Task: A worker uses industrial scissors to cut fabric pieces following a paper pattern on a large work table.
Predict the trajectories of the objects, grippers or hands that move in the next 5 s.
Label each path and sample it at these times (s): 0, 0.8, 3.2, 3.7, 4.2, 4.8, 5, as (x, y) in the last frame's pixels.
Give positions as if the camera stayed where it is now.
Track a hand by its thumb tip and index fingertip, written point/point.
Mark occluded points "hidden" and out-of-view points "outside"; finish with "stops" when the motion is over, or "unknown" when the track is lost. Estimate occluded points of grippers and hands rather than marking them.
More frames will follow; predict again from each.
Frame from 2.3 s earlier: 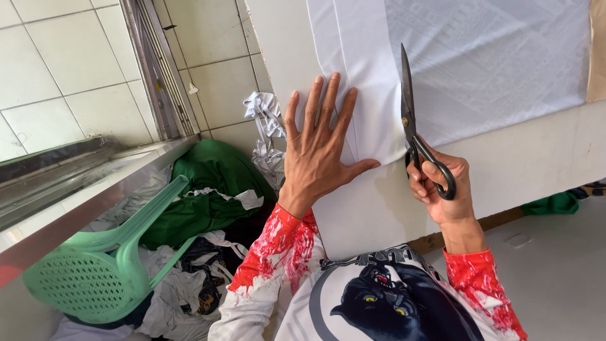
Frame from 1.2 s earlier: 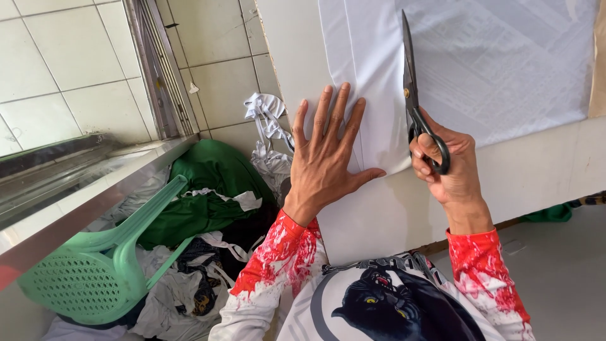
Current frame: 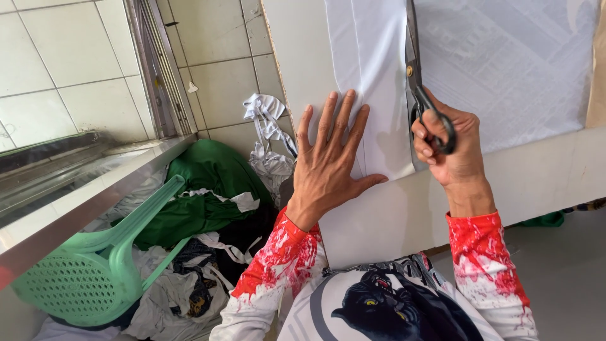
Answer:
black tailor scissors: (413, 73) (411, 44) hidden outside stops
wide white fabric strip: (371, 76) (371, 76) hidden hidden outside outside outside
right hand: (423, 112)/(435, 118) (421, 82)/(412, 60) outside outside outside outside outside

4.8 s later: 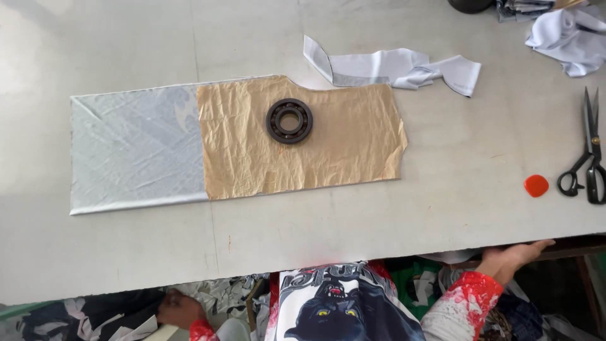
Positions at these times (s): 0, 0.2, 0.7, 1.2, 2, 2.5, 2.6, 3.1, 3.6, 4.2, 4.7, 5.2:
brown paper pattern: (298, 142) (298, 142) (298, 142) (298, 142) (298, 142) (298, 142) (298, 142) (298, 142) (330, 127) hidden hidden hidden
black ball bearing weight: (289, 121) (289, 121) (289, 121) (289, 121) (296, 112) (353, 83) (408, 76) (464, 44) stops
curved white fabric scrap: (390, 68) (390, 68) (392, 69) (461, 91) (570, 37) (570, 37) (570, 37) (570, 37) hidden hidden hidden hidden
left hand: (168, 288)/(169, 295) (241, 291)/(244, 277) (285, 282)/(284, 275) (274, 310)/(281, 308) (246, 302)/(252, 321) (267, 305)/(268, 320) (271, 294)/(272, 306) (287, 280)/(289, 285) (280, 280)/(281, 272) (306, 299)/(307, 296) (300, 313)/(304, 314) outside/(138, 335)
right hand: (555, 242)/(537, 209) (553, 236)/(569, 244) (420, 80)/(431, 63) (510, 108)/(511, 112) (276, 139)/(301, 85) (330, 100)/(350, 84) (385, 85)/(414, 62) (410, 83)/(422, 94) (408, 88)/(412, 79) unknown

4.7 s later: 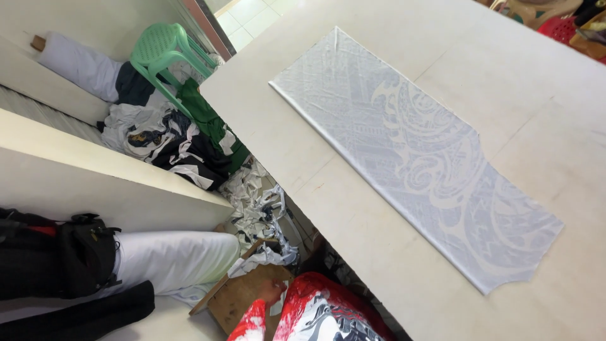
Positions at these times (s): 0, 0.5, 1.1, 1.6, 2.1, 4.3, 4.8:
pale patterned fabric panel: (417, 161) (417, 161) (415, 144) (370, 169) (390, 169) stops
left hand: (286, 282)/(288, 286) (215, 176)/(219, 171) (277, 84)/(281, 79) (240, 105)/(247, 100) (319, 100)/(325, 97) (435, 132)/(424, 77) (417, 129)/(429, 79)

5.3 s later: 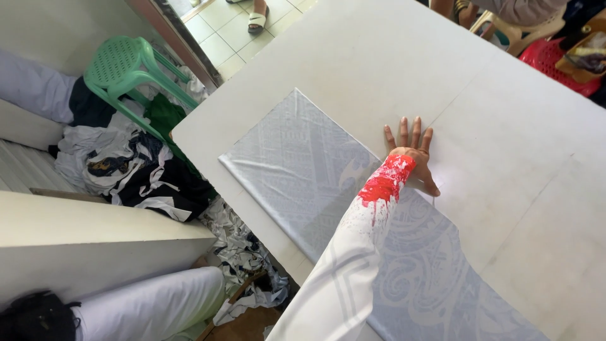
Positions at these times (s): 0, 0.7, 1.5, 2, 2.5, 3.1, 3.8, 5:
black tailor scissors: hidden (522, 291) (584, 293) outside outside stops
pale patterned fabric panel: (398, 242) (398, 242) (398, 242) (398, 242) (374, 232) (374, 230) (370, 223) (376, 227)
thin white fabric sliver: (435, 201) (435, 197) (454, 160) (451, 155) stops
left hand: (437, 197)/(430, 131) (437, 195)/(426, 128) (453, 153)/(426, 129) (437, 136)/(427, 117) (233, 153)/(220, 151) (221, 157)/(218, 147) (267, 102)/(260, 97) (301, 162)/(315, 133)
right hand: (524, 308)/(536, 283) (559, 332)/(535, 299) (567, 333)/(594, 310) outside outside outside outside (446, 325)/(491, 315)

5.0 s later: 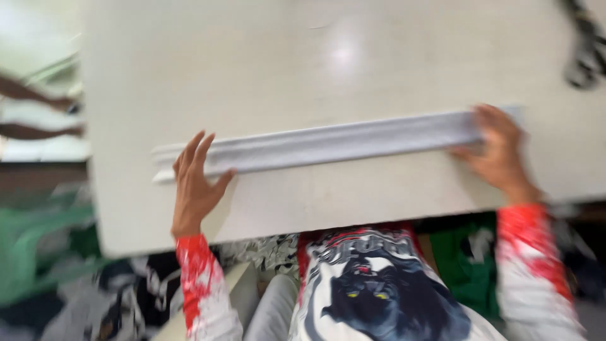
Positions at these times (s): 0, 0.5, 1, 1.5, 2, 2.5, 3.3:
pale patterned fabric panel: (341, 144) (406, 221) (471, 245) (535, 202) stops
navy and gold printed fabric: hidden (602, 284) (602, 284) (602, 284) (602, 284) (602, 284) (564, 286)
right hand: (453, 152)/(474, 113) (522, 232)/(510, 235) outside/(590, 257) outside (559, 206)/(556, 210) (582, 208)/(574, 214) (524, 274)/(530, 273)

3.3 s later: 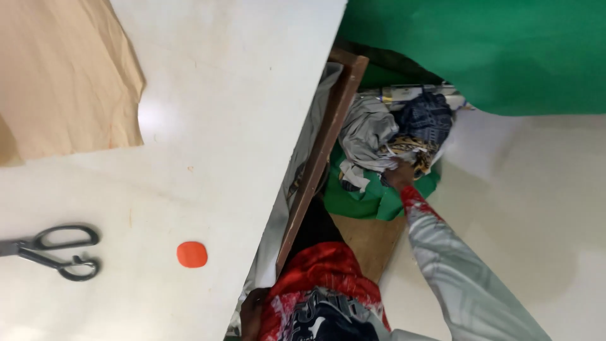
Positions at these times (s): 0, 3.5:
navy and gold printed fabric: (417, 137) outside
left hand: (263, 302)/(269, 288) outside
right hand: (385, 169)/(389, 156) outside

